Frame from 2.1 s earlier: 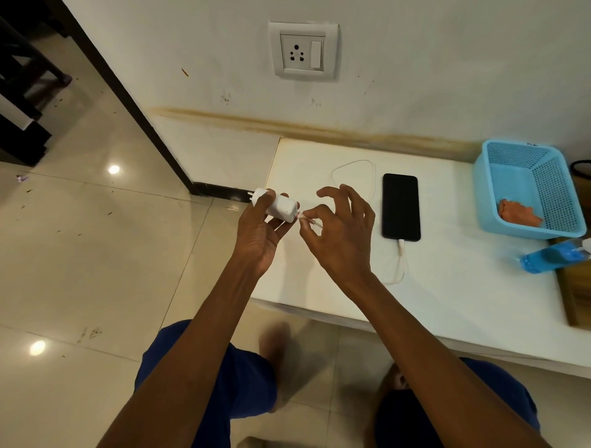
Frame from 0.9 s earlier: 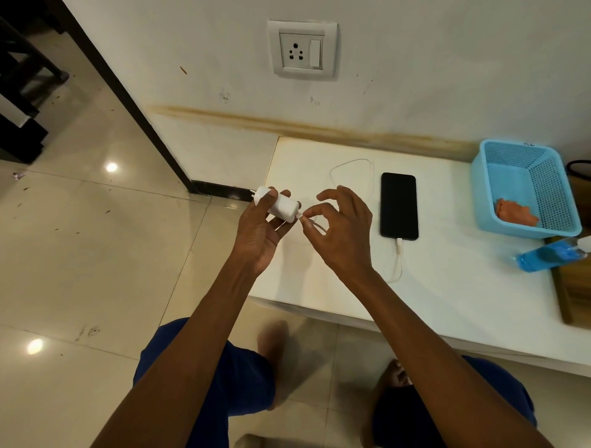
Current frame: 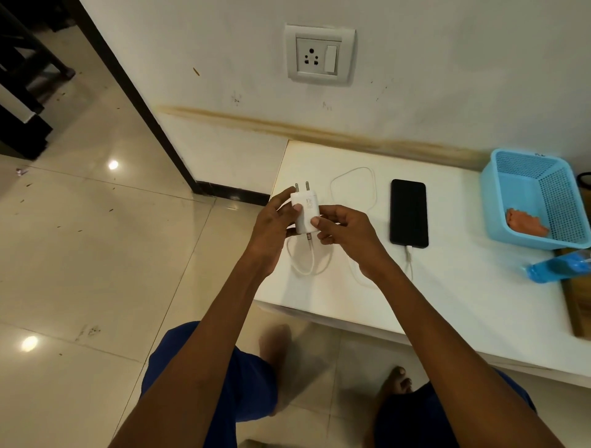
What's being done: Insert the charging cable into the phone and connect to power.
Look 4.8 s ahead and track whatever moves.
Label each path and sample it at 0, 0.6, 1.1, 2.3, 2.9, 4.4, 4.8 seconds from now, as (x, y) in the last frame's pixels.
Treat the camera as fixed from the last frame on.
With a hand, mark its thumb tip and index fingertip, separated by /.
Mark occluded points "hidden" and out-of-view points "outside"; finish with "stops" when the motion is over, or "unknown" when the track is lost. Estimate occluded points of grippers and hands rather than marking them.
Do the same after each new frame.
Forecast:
white power adapter: (306, 212) (318, 157) (301, 85) (306, 74) stops
white charging cable: (332, 191) (321, 232) (314, 210) (326, 181) (333, 177) (372, 176) (372, 176)
left hand: (298, 206)/(296, 190) (275, 170)/(270, 157) (258, 158)/(263, 145) (263, 158)/(271, 148) (276, 159)/(284, 151) (316, 171)/(314, 161) (325, 173)/(323, 164)
right hand: (314, 218)/(314, 208) (323, 165)/(321, 164) (303, 92)/(306, 96) (310, 75)/(313, 79) (303, 73)/(309, 85) (350, 119)/(340, 71) (332, 114)/(339, 69)

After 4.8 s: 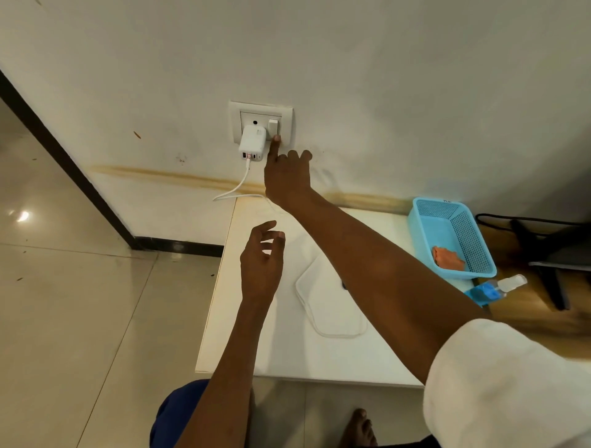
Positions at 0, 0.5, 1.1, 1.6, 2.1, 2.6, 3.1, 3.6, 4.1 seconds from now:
white charging cable: (312, 261) (312, 261) (312, 261) (319, 238) (293, 230) (289, 228) (289, 224) (279, 224) (309, 254)
black smartphone: (344, 285) (344, 285) (358, 260) (347, 269) (327, 268) (315, 276) stops
left hand: (279, 233)/(275, 224) (281, 244)/(286, 243) (301, 271)/(292, 267) (274, 262)/(266, 244) (259, 261)/(254, 255) (255, 269)/(256, 268) (259, 263)/(256, 253) (246, 255)/(232, 241) (247, 257)/(243, 246)
right hand: (279, 176)/(282, 138) (342, 219)/(331, 205) (375, 258)/(338, 238) (362, 283)/(350, 244) (334, 286)/(344, 251) (319, 294)/(339, 261) (323, 268)/(338, 248) (292, 237)/(291, 221) (329, 252)/(325, 246)

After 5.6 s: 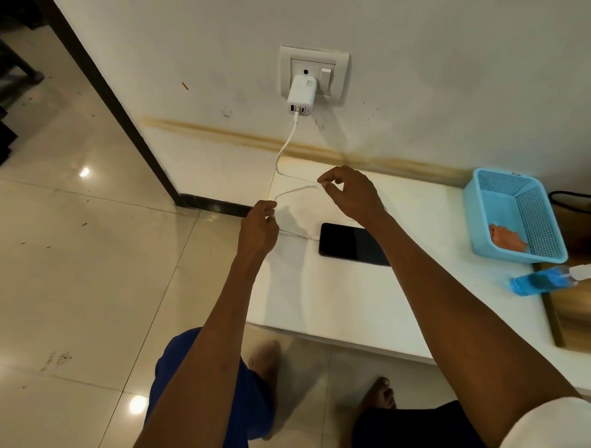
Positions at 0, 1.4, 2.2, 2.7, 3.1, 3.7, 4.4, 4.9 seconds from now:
white charging cable: (315, 186) (282, 169) (280, 167) (334, 203) (342, 210) (358, 219) stops
left hand: (265, 217)/(271, 204) (259, 206)/(263, 197) (260, 206)/(265, 196) (268, 214)/(269, 206) (271, 215)/(273, 208) (298, 233)/(298, 222) (305, 236)/(306, 234) (307, 226)/(312, 224)
right hand: (327, 183)/(321, 182) (297, 115)/(291, 132) (295, 110)/(286, 129) (343, 207)/(344, 212) (352, 216)/(351, 218) (372, 260)/(389, 229) (375, 264)/(395, 231) (379, 254)/(398, 224)

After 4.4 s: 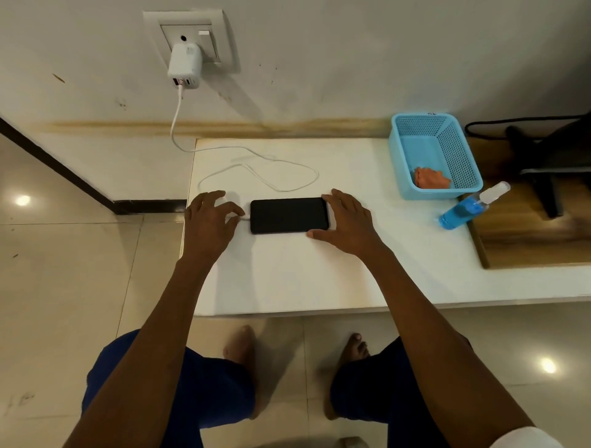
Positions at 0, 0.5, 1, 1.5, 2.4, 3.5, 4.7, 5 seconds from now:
white charging cable: (291, 189) (289, 186) (275, 175) (267, 162) stops
black smartphone: (289, 215) (289, 206) (286, 195) stops
blue spray bottle: (469, 209) (469, 209) (469, 209) (469, 209) (469, 209) (470, 209) (449, 127) (449, 126)
left hand: (234, 217)/(236, 215) (235, 207)/(241, 204) (233, 193)/(236, 189) (275, 191)/(270, 178) (298, 221)/(301, 216) (420, 221)/(412, 183) (422, 214)/(413, 179) (423, 212)/(414, 177)
right hand: (310, 231)/(326, 194) (313, 219)/(328, 185) (309, 207)/(324, 174) (313, 209)/(329, 178) (348, 205)/(344, 204) (463, 212)/(476, 206) (447, 124)/(462, 117) (446, 121)/(462, 119)

